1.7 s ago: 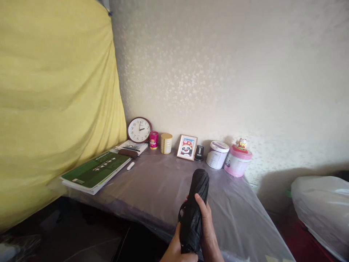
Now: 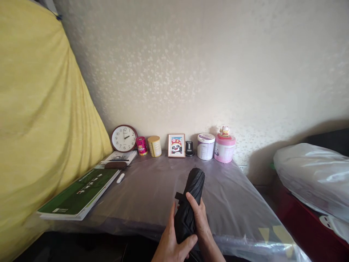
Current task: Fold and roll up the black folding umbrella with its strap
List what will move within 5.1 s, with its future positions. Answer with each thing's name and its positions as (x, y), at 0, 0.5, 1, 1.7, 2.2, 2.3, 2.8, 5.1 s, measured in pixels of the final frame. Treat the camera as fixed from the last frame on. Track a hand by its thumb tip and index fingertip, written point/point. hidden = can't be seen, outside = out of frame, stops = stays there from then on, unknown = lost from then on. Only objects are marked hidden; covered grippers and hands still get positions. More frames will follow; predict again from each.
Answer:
black folding umbrella: (189, 206) (186, 203) (185, 202) (185, 203) (183, 203) (183, 203) (179, 201) (170, 192)
left hand: (190, 237)/(173, 202) (179, 226)/(182, 202) (178, 227)/(184, 204) (177, 233)/(176, 208) (171, 238)/(174, 206) (170, 237)/(175, 207) (167, 226)/(166, 208) (165, 225)/(168, 210)
right hand: (189, 193)/(188, 191) (187, 197)/(190, 188) (191, 203)/(189, 206) (184, 190)/(183, 189) (182, 198)/(177, 194) (188, 197)/(184, 195) (207, 195)/(204, 194) unknown

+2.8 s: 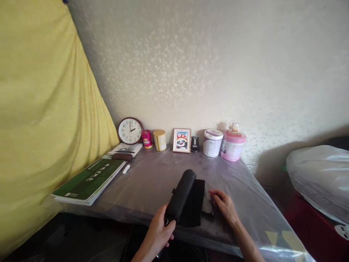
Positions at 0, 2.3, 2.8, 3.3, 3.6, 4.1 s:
black folding umbrella: (183, 196) (175, 187) (185, 192) (187, 196) stops
left hand: (170, 219)/(169, 202) (169, 219)/(172, 204) (173, 219)/(175, 198) (174, 225)/(175, 196) (177, 227)/(174, 196) (177, 223)/(183, 208)

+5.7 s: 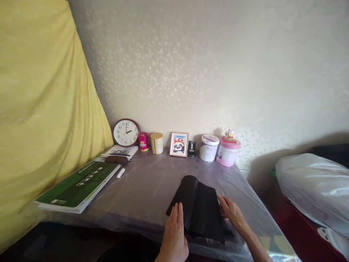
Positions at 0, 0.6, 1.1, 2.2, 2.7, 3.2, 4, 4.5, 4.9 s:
left hand: (178, 241)/(180, 205) (178, 239)/(180, 204) (178, 238)/(179, 207) (177, 233)/(183, 207) stops
right hand: (219, 199)/(215, 202) (200, 195)/(198, 191) (182, 190)/(184, 190) (181, 191)/(176, 190) (188, 174)/(185, 176) unknown

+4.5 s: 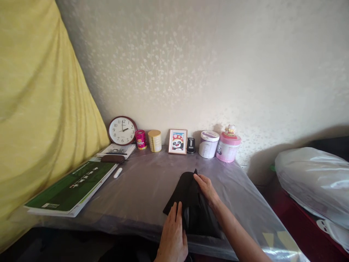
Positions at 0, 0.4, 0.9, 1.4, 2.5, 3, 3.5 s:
right hand: (194, 174)/(193, 179) (188, 173)/(189, 173) (189, 204)/(186, 205) (187, 184)/(179, 182) (173, 187)/(172, 189) (180, 195)/(175, 194) (183, 174)/(180, 175)

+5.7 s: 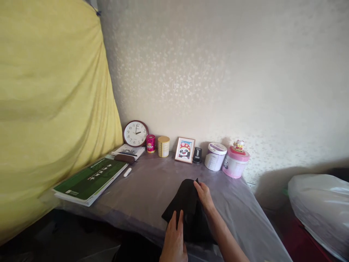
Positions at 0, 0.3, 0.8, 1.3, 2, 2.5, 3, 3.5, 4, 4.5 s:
left hand: (178, 246)/(181, 212) (180, 247)/(181, 215) (178, 250)/(174, 222) (182, 238)/(185, 210) (177, 237)/(182, 210) (177, 242)/(179, 210) (177, 237)/(177, 208) (177, 242)/(179, 209) (177, 243)/(179, 210) (178, 243)/(177, 215)
right hand: (194, 181)/(193, 185) (187, 182)/(186, 182) (181, 185)/(181, 185) (181, 198)/(177, 198) (189, 181)/(186, 178) (205, 187)/(203, 186) (207, 192)/(205, 199) (210, 192)/(208, 200) (193, 180)/(192, 182) (184, 181)/(184, 183)

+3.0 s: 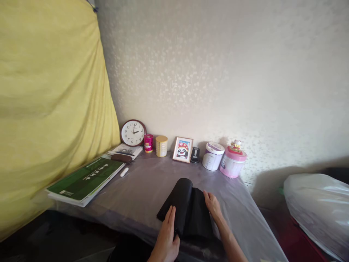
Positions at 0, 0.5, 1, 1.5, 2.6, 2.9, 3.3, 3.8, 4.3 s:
black folding umbrella: (182, 206) (183, 206) (181, 208) (179, 207) (178, 207) (179, 206) (185, 207) (191, 205) (188, 206)
left hand: (173, 237)/(174, 208) (174, 242)/(176, 209) (173, 243)/(176, 210) (174, 243)/(174, 214) (167, 234)/(174, 211) (165, 240)/(172, 208) (168, 234)/(171, 202) (171, 228)/(174, 215) (177, 237)/(179, 211)
right hand: (205, 191)/(203, 199) (207, 192)/(205, 199) (191, 180)/(189, 181) (181, 181)/(181, 182) (181, 185)/(176, 185) (189, 186)/(184, 183) (206, 190)/(202, 188) unknown

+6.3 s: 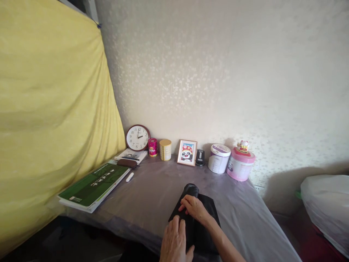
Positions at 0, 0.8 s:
left hand: (188, 248)/(183, 220) (176, 241)/(183, 218)
right hand: (182, 200)/(181, 206) (185, 188)/(181, 191)

